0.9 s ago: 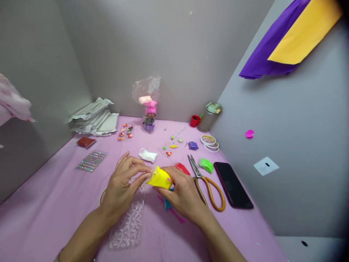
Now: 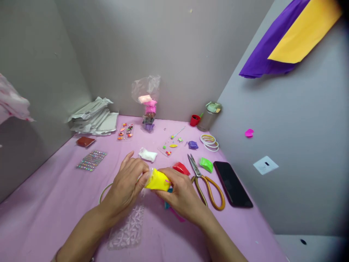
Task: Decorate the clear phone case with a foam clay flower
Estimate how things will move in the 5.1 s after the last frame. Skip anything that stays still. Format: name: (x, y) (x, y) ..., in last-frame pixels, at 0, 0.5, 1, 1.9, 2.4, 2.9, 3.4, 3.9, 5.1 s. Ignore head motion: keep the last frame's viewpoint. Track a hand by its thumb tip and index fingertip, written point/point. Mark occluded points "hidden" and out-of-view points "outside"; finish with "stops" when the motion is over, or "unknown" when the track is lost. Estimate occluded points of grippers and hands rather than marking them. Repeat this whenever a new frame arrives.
yellow foam clay packet: (158, 180) (160, 178) (160, 178) (179, 162) (186, 161) stops
left hand: (148, 173)/(149, 178) (147, 173)/(150, 176) (146, 173)/(151, 176) (133, 159)/(133, 164) (145, 164)/(148, 174) (155, 177)/(151, 179) (146, 162)/(151, 175) (151, 172)/(148, 175) (152, 172)/(145, 184)
right hand: (157, 189)/(153, 178) (158, 188)/(154, 176) (158, 189)/(155, 177) (173, 165)/(177, 162) (183, 159)/(188, 156) (155, 180)/(154, 182) (155, 179)/(154, 185) stops

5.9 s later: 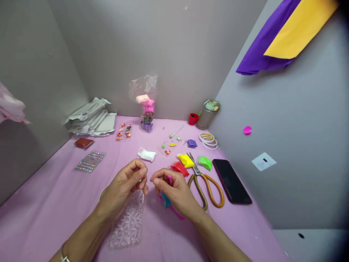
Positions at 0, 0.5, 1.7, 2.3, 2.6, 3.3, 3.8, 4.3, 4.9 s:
clear phone case with clay flower: (129, 215) (129, 215) (129, 215) (129, 215) (129, 215) (129, 215) (128, 212) (124, 214) (139, 194)
pink clay sculpting tool: (170, 180) (170, 180) (169, 180) (169, 181) (169, 182) (167, 184) (148, 194) (153, 188) (167, 185)
left hand: (147, 167)/(144, 176) (149, 171)/(143, 177) (153, 175)/(143, 177) (147, 167)/(141, 178) (144, 163)/(148, 172) (141, 160)/(144, 158) (116, 163)/(118, 162) (118, 163)/(119, 162) (128, 149)/(127, 150)
right hand: (152, 179)/(151, 185) (152, 179)/(151, 186) (151, 181)/(150, 186) (151, 181)/(149, 186) (151, 180)/(150, 187) (150, 183)/(149, 190) (147, 195)/(142, 186) (136, 197)/(135, 194) (147, 185)/(145, 182)

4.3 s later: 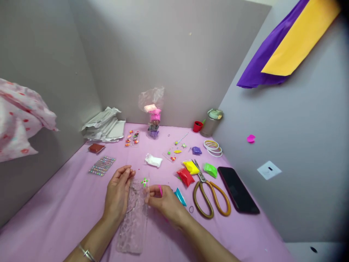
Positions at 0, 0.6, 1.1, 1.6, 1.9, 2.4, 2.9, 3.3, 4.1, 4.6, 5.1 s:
clear phone case with clay flower: (135, 215) (150, 197) (153, 194) stops
pink clay sculpting tool: (161, 193) (175, 189) (176, 189) (177, 187) (177, 187) (177, 186) stops
left hand: (129, 168)/(129, 166) (141, 154)/(140, 156) (146, 168)/(144, 172) (147, 168)/(146, 167) (148, 170)/(146, 171) (148, 172)/(151, 170) (150, 172)/(153, 172) (149, 171)/(154, 171) (150, 171)/(154, 171) (150, 171)/(152, 172) (151, 170)/(149, 161)
right hand: (145, 200)/(144, 197) (156, 189)/(154, 186) (157, 186)/(157, 187) (159, 186)/(159, 183) (159, 186)/(158, 184) (160, 185)/(161, 184) (162, 186)/(162, 184) stops

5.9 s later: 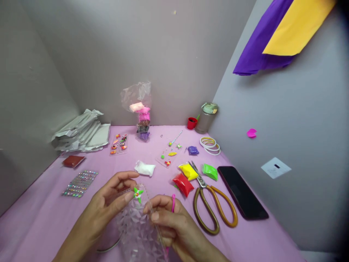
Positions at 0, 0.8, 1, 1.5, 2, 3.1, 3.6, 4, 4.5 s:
clear phone case with clay flower: (137, 226) (138, 228) (138, 228) (138, 227) (138, 227) (138, 228) (137, 229) (138, 227) (146, 216)
pink clay sculpting tool: (173, 210) (173, 210) (173, 211) (172, 210) (172, 210) (171, 208) (171, 208) (172, 208) (185, 205)
left hand: (133, 188)/(136, 175) (135, 188)/(136, 177) (135, 188)/(136, 178) (135, 188)/(138, 178) (136, 188)/(137, 178) (131, 178)/(138, 179) (136, 189)/(139, 187) (129, 180)/(131, 174) (133, 183)/(144, 174)
right hand: (149, 218)/(148, 212) (149, 218)/(148, 212) (149, 219)/(147, 212) (149, 218)/(147, 213) (148, 218)/(147, 213) (150, 208)/(149, 207) (152, 201)/(149, 203) (152, 202)/(147, 206) (186, 175)/(165, 190)

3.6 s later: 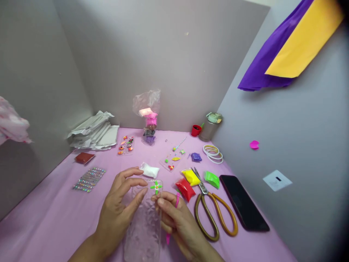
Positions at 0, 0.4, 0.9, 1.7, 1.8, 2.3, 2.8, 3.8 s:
clear phone case with clay flower: (145, 223) (146, 222) (151, 213) (157, 224) (156, 224) (152, 226) (152, 227) (149, 226)
pink clay sculpting tool: (176, 207) (177, 207) (189, 206) (188, 200) (187, 201) (184, 206) (184, 206) (182, 210)
left hand: (144, 187)/(147, 186) (139, 179)/(140, 173) (142, 181)/(152, 175) (160, 199)/(161, 190) (160, 198)/(161, 190) (155, 196)/(155, 198) (154, 196)/(155, 199) (147, 194)/(144, 186)
right hand: (159, 199)/(154, 201) (159, 200)/(153, 204) (191, 178)/(170, 191) (165, 198)/(164, 191) (163, 201)/(160, 195) (161, 203)/(155, 201) (160, 203)/(153, 203) (160, 203)/(158, 205)

